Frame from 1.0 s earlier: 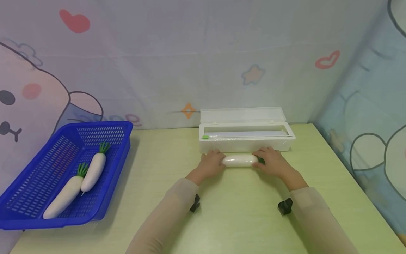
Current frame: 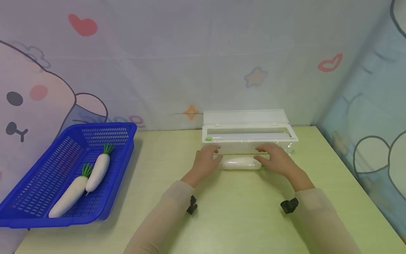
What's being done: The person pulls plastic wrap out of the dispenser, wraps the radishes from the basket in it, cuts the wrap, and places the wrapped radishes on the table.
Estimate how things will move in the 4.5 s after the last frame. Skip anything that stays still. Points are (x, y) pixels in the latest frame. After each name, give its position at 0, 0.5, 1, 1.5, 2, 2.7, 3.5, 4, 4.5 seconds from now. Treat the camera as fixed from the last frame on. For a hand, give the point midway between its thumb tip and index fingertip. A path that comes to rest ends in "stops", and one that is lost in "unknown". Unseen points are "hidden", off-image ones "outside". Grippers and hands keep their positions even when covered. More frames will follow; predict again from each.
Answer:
left hand: (219, 150) (208, 139) (209, 138) (210, 138) stops
right hand: (250, 151) (225, 137) (210, 136) (207, 137) (209, 138) (210, 138) (211, 138) (208, 138) (213, 139)

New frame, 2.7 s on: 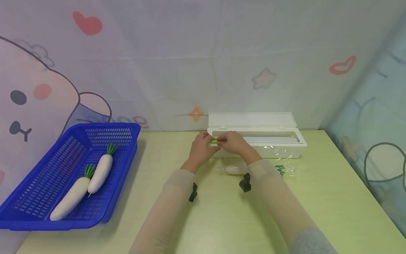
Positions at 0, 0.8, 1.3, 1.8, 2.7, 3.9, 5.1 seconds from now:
small green slide cutter: (214, 141) (215, 141) (214, 141) (220, 141) hidden (301, 139) (301, 139)
left hand: (215, 143) (215, 142) (215, 143) (215, 144) (215, 143) (217, 146) (216, 159)

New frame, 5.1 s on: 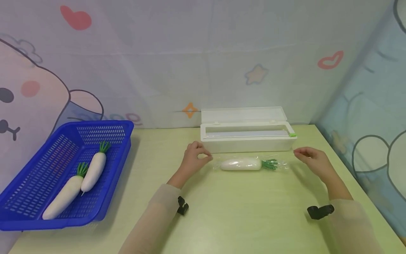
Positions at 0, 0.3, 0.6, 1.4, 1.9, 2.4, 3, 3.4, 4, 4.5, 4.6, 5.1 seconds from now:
white radish with green leaves in plastic wrap: (246, 164) (246, 164) (246, 165) (245, 164) (246, 162) (246, 163) (246, 165) (241, 156) (209, 171) (204, 188) (204, 189) (200, 186)
left hand: (210, 155) (210, 161) (209, 167) (210, 164) (215, 153) (218, 163) (214, 162) (208, 152) (192, 144) (200, 153) (200, 155) (185, 154)
right hand: (287, 151) (288, 156) (286, 162) (282, 164) (280, 151) (272, 157) (272, 165) (272, 160) (226, 194) (207, 217) (205, 218) (216, 201)

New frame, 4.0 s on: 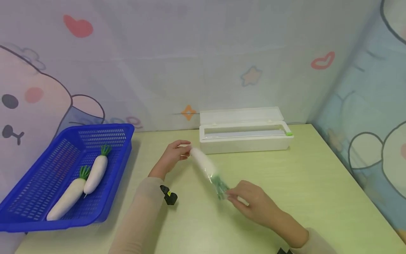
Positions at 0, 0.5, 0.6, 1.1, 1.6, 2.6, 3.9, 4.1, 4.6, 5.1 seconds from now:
white radish with green leaves in plastic wrap: (207, 169) (203, 185) (203, 186) (198, 182) (183, 165) (159, 160) (155, 163) stops
left hand: (191, 145) (199, 154) (199, 156) (184, 155) (161, 157) (140, 157) (140, 160) (142, 157) (169, 140) (197, 133)
right hand: (225, 192) (206, 215) (205, 216) (216, 200) (215, 165) (190, 153) (192, 156) (197, 153) (220, 142) (251, 129)

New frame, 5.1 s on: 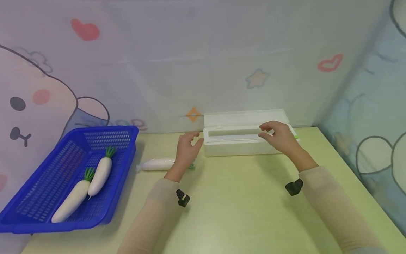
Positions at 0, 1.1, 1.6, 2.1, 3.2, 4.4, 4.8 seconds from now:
clear plastic wrap sheet: hidden (254, 139) (254, 138) (252, 137) (252, 134) (253, 132) (252, 130)
left hand: (201, 135) (218, 138) (218, 139) (217, 136) (215, 130) (215, 124) (214, 121)
right hand: (254, 131) (281, 136) (282, 136) (282, 134) (282, 128) (284, 120) (285, 117)

